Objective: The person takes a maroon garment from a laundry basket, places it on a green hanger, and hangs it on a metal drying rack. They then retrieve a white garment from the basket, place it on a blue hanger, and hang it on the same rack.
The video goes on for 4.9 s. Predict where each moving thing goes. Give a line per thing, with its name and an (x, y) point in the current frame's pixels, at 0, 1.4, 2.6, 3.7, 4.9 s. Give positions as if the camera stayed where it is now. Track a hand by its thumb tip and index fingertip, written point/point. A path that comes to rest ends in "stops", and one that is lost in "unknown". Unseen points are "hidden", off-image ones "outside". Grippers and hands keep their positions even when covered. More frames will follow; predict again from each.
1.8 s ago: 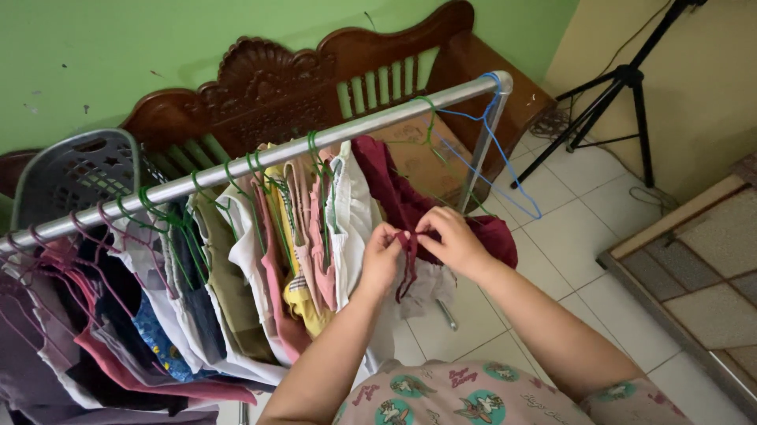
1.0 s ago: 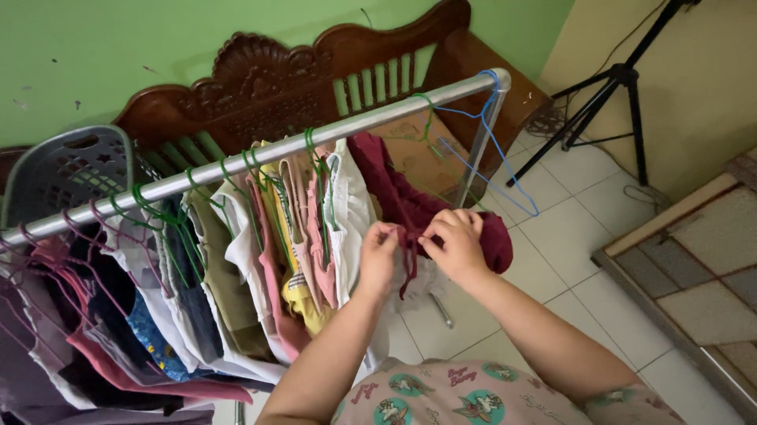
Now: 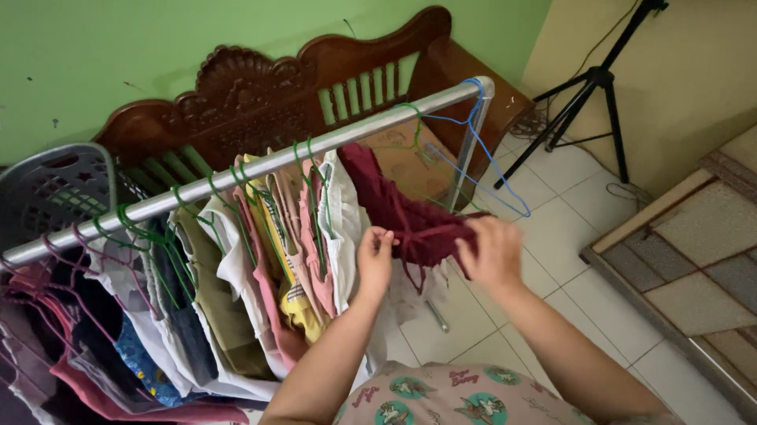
maroon garment: (416, 222) (445, 254) stops
green hanger: (421, 148) (428, 184) (426, 167) stops
long white garment: (343, 230) (359, 263) (395, 240) stops
light pink garment: (315, 242) (300, 213) (365, 252) stops
beige top: (290, 224) (290, 224) (290, 242) (320, 229) (320, 229)
yellow garment: (286, 266) (286, 266) (286, 266) (349, 296) (268, 331)
left hand: (389, 232)/(389, 234) (342, 244)/(323, 243) (326, 244)/(312, 242) (314, 258)/(301, 268) (206, 318)/(197, 315)
right hand: (458, 241)/(467, 221) (472, 236)/(464, 233) (471, 266)/(471, 242) (474, 272)/(472, 245) (241, 262)/(250, 246)

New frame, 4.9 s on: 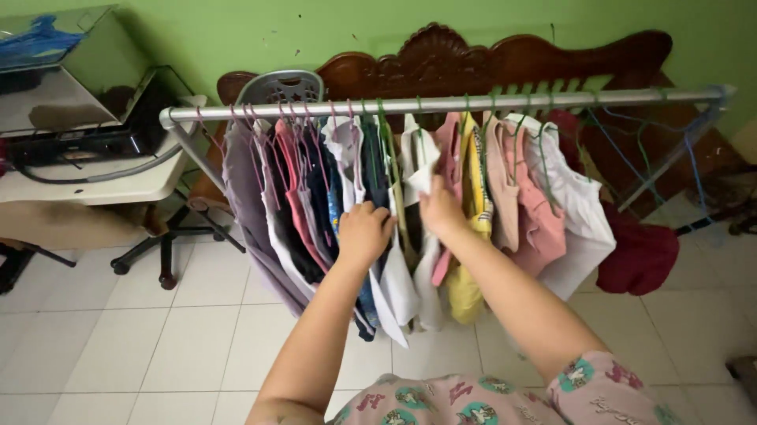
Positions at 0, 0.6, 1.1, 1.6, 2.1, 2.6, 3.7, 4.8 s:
olive green garment: (399, 201) (390, 180) (417, 210) (426, 190) stops
left hand: (392, 220)/(385, 217) (392, 207)/(386, 213) (368, 213)/(362, 213) (383, 208)/(375, 205) (340, 207)/(334, 176) (309, 192)/(291, 191) (263, 189)/(248, 175) (346, 211)/(335, 186)
right hand: (422, 195)/(432, 186) (392, 205)/(401, 193) (454, 201)/(461, 197) (419, 202)/(419, 201) (385, 203)/(379, 180) (384, 210)/(388, 180) (365, 232)/(370, 208) (409, 254)/(410, 232)

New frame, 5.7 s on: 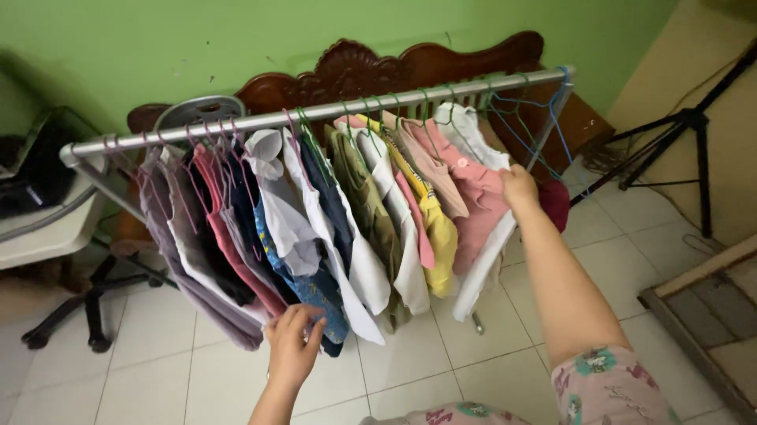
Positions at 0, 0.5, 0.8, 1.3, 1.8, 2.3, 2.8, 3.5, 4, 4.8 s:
long white garment: (491, 195) (482, 212) (482, 212) (482, 212) (482, 212) hidden hidden hidden hidden hidden
light pink garment: (475, 195) (449, 178) (442, 178) (471, 198) (471, 198) hidden hidden hidden hidden hidden
left hand: (324, 323)/(321, 316) (337, 328)/(336, 323) (328, 352)/(325, 345) (292, 382)/(297, 376) outside outside outside outside (65, 174)/(68, 171) (112, 172)/(116, 170)
right hand: (503, 171)/(505, 179) (433, 163)/(430, 179) (434, 189)/(447, 166) (446, 317)/(446, 298) (316, 352)/(316, 331) (179, 370)/(178, 347) (120, 297)/(121, 285) (144, 217)/(154, 209) (233, 161)/(239, 160) (254, 154)/(262, 152)

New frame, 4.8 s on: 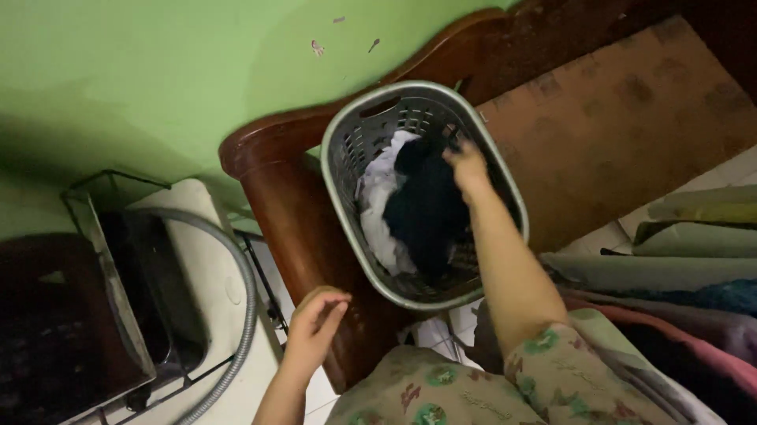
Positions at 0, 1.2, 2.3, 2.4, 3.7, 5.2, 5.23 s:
white shorts: (381, 207) (411, 235) (419, 100) (434, 88) (406, 276) outside outside
dark navy garment: (426, 210) (427, 249) stops
left hand: (343, 308)/(347, 302) (318, 310)/(320, 305) (333, 277)/(336, 270) (349, 245)/(346, 226) (108, 157)/(123, 96) outside outside
right hand: (447, 156)/(451, 147) (448, 278)/(435, 277) (517, 2)/(474, 5) outside outside outside outside

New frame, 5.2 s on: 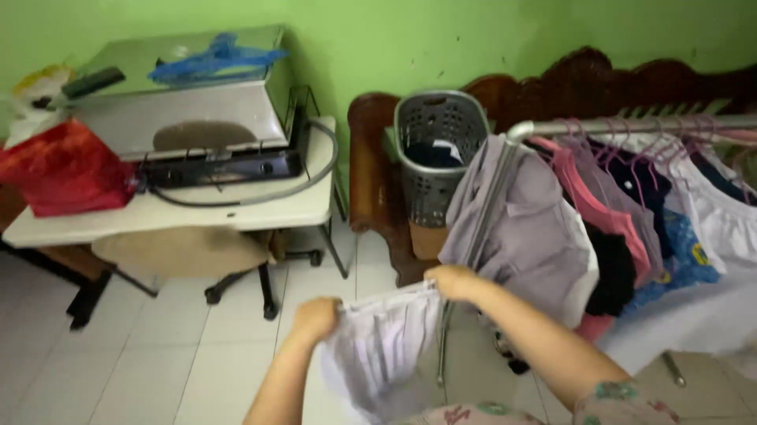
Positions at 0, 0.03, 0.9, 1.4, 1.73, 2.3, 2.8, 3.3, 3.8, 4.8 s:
white shorts: (378, 348) (383, 346) outside outside outside outside outside outside outside outside
left hand: (332, 312)/(339, 306) (332, 311)/(338, 304) outside outside outside outside outside outside outside outside
right hand: (438, 284)/(425, 284) (440, 284)/(426, 283) (604, 412)/(591, 394) outside outside outside outside outside outside outside

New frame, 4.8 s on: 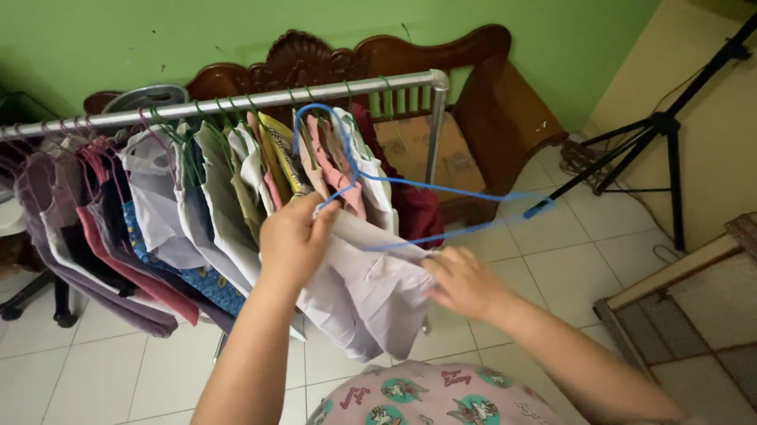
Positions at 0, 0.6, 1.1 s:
white shorts: (369, 283) (382, 289) (376, 302)
blue hanger: (396, 201) (352, 205) (359, 232)
left hand: (335, 210)/(326, 214) (307, 232)/(298, 238) (332, 227)/(319, 236)
right hand: (420, 290)/(420, 262) (473, 235)/(478, 190) (457, 265)/(452, 262)

